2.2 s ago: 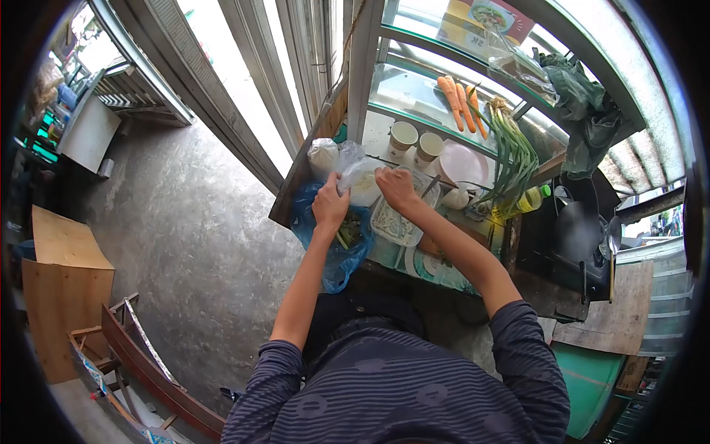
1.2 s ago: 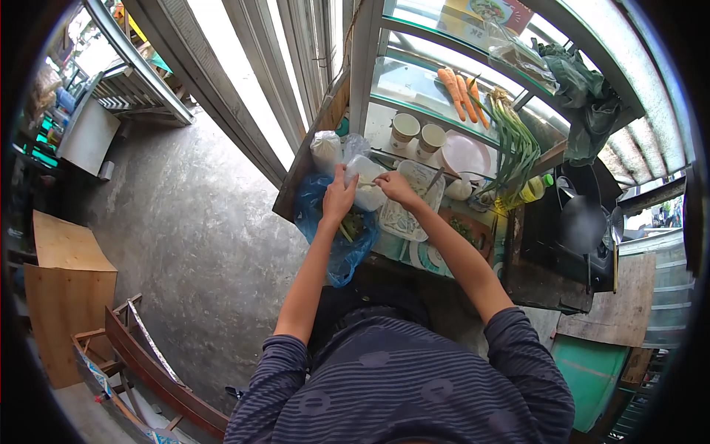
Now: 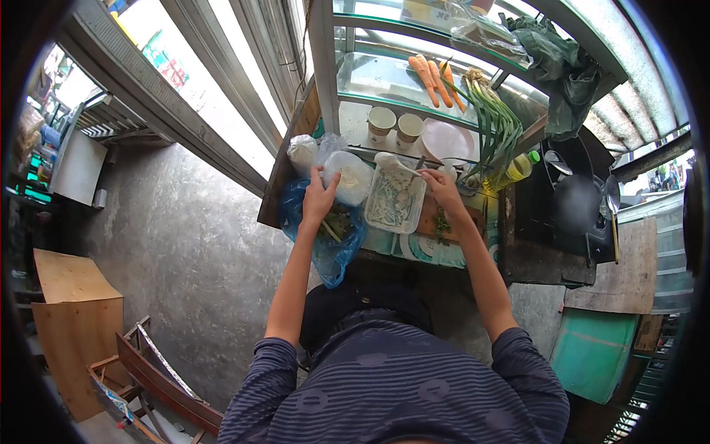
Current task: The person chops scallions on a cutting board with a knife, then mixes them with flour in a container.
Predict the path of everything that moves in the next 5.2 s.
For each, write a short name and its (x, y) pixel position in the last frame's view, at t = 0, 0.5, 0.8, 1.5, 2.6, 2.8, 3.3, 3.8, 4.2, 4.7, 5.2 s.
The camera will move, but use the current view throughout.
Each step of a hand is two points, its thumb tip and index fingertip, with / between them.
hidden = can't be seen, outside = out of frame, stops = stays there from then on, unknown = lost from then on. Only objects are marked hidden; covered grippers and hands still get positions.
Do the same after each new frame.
small flour-coated spoon: (399, 165) (405, 189) (388, 186) (358, 182) (408, 192) (399, 181) (380, 180) (364, 180) (397, 175) (411, 192) (411, 178)
left hand: (337, 174)/(323, 169) (336, 176)/(322, 171) (338, 184)/(323, 177) (341, 180)/(329, 173) (339, 177)/(325, 172) (339, 178)/(325, 172) (334, 184)/(324, 177) (336, 182)/(325, 175) (334, 183)/(324, 178) (336, 189)/(323, 182) (330, 207)/(318, 198)
right hand: (423, 171)/(415, 174) (424, 204)/(421, 194) (371, 180)/(368, 176) (359, 183)/(356, 187) (427, 205)/(425, 200) (412, 193)/(410, 187) (361, 185)/(364, 186) (380, 181)/(376, 183) (420, 183)/(412, 185) (433, 200)/(430, 199) (434, 187)/(425, 189)

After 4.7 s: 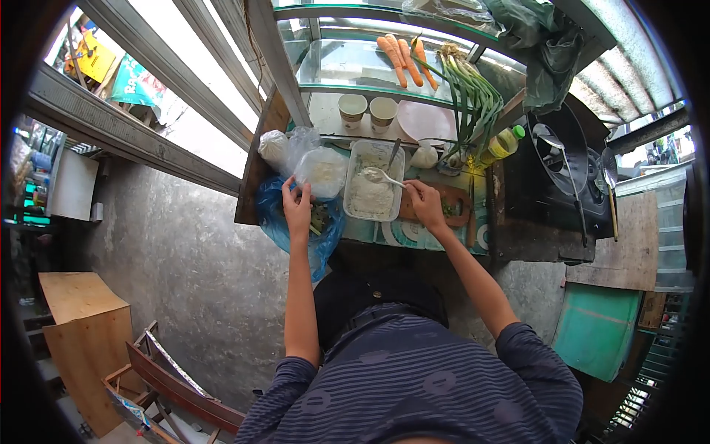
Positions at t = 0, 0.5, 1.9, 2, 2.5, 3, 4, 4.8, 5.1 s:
small flour-coated spoon: (385, 179) (384, 164) (332, 172) hidden hidden hidden hidden hidden hidden
blue and white seasoning packet: (450, 163) (450, 163) (450, 163) (450, 163) (447, 161) (487, 183) (386, 213) (359, 217) (355, 213)
left hand: (307, 183)/(295, 176) (302, 201)/(290, 194) (308, 227)/(299, 219) (312, 226)/(302, 219) (339, 220)/(328, 212) (438, 231)/(425, 214) (401, 225)/(380, 197) (370, 234)/(357, 205) (370, 227)/(354, 203)
right hand: (409, 185)/(406, 184) (408, 172)/(400, 174) (342, 180)/(345, 176) (340, 182)/(341, 172) (437, 162)/(461, 154) (476, 185)/(490, 180) (397, 241)/(400, 231) (369, 221)/(373, 218) (361, 214)/(366, 208)

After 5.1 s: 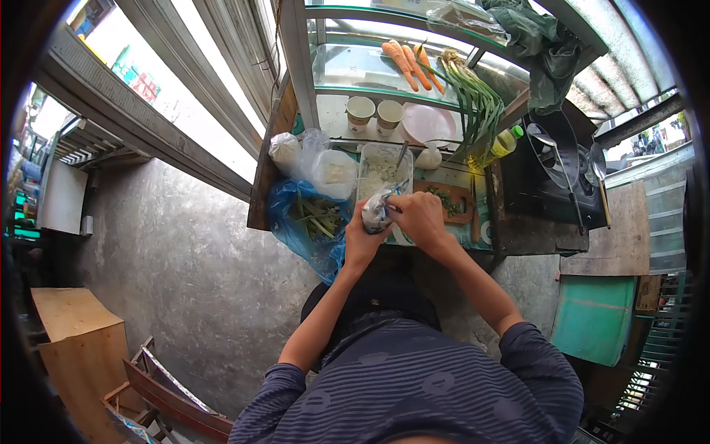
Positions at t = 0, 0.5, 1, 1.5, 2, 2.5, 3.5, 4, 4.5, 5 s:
blue and white seasoning packet: (378, 211) (339, 198) (315, 204) (327, 205) (341, 206) (347, 205) (336, 204) (466, 201) (476, 160) (464, 170)
left hand: (392, 225)/(375, 201) (355, 213)/(334, 196) (337, 216)/(314, 204) unknown
right hand: (386, 211)/(390, 206) (411, 168)/(414, 166) (392, 185)/(398, 181) (386, 189)/(391, 184) (361, 197)/(362, 194) (356, 202)/(364, 200) (395, 180)/(402, 176) (457, 211)/(475, 191) (465, 167)/(483, 157) (467, 182)/(479, 173)

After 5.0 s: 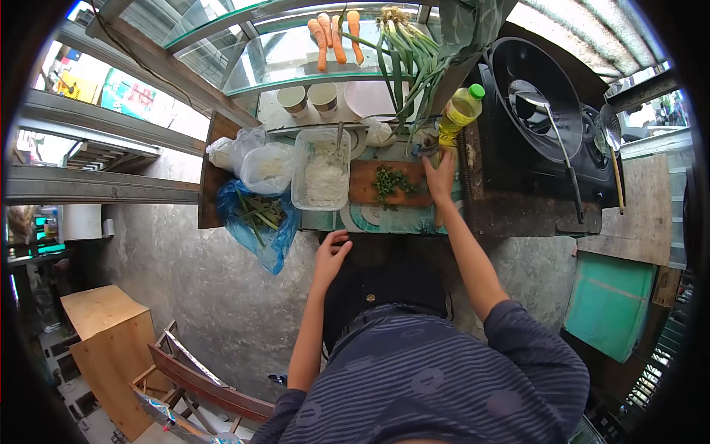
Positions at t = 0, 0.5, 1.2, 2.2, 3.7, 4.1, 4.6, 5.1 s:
wooden cutting board: (389, 183) (389, 183) (389, 183) (394, 185) (353, 165) (336, 161) (331, 165) (351, 171)
chopped scallions: (389, 183) (389, 183) (389, 183) (389, 183) (359, 166) (334, 170) (316, 172) (316, 172)
left hand: (349, 244)/(345, 231) (380, 215)/(378, 206) (376, 205)/(376, 200) (379, 208)/(376, 209) (305, 182)/(303, 169) (298, 172)/(301, 162) (330, 186)/(319, 162) (343, 199)/(337, 175)
right hand: (421, 159)/(438, 146) (388, 212)/(397, 206) (410, 200)/(413, 197) (429, 186)/(442, 179) (394, 157)/(411, 144) (366, 150)/(383, 135) (359, 153)/(378, 139) (393, 165)/(413, 154)

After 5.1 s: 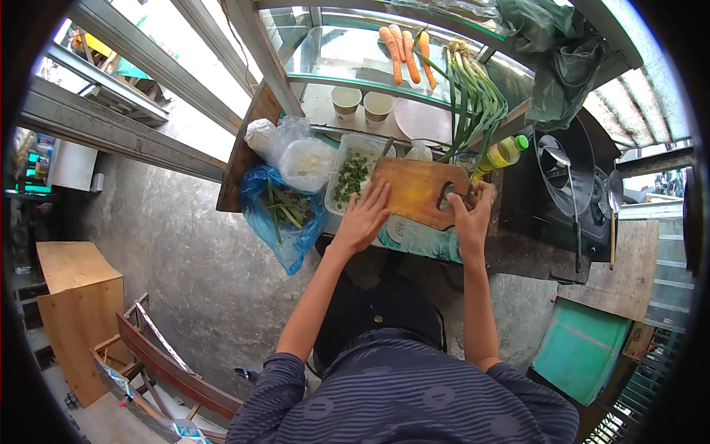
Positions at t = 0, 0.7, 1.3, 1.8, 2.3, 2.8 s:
metal mixing spoon: (386, 149) (386, 149) (371, 154) (357, 196) (357, 203) (363, 204)
wooden cutting board: (419, 192) (434, 210) (414, 203) stops
chopped scallions: (352, 176) (352, 176) (352, 176) (352, 176) (351, 190) (358, 194)
left hand: (392, 215)/(386, 189) (343, 214)/(334, 206) (333, 209)/(323, 203) (330, 205)/(324, 194) (331, 198)/(329, 190) (328, 197)/(330, 189)
right hand: (452, 195)/(470, 188) (463, 227)/(469, 227) (378, 153)/(375, 150) (373, 201)/(372, 201) (375, 206)/(368, 202) (383, 209)/(374, 204)

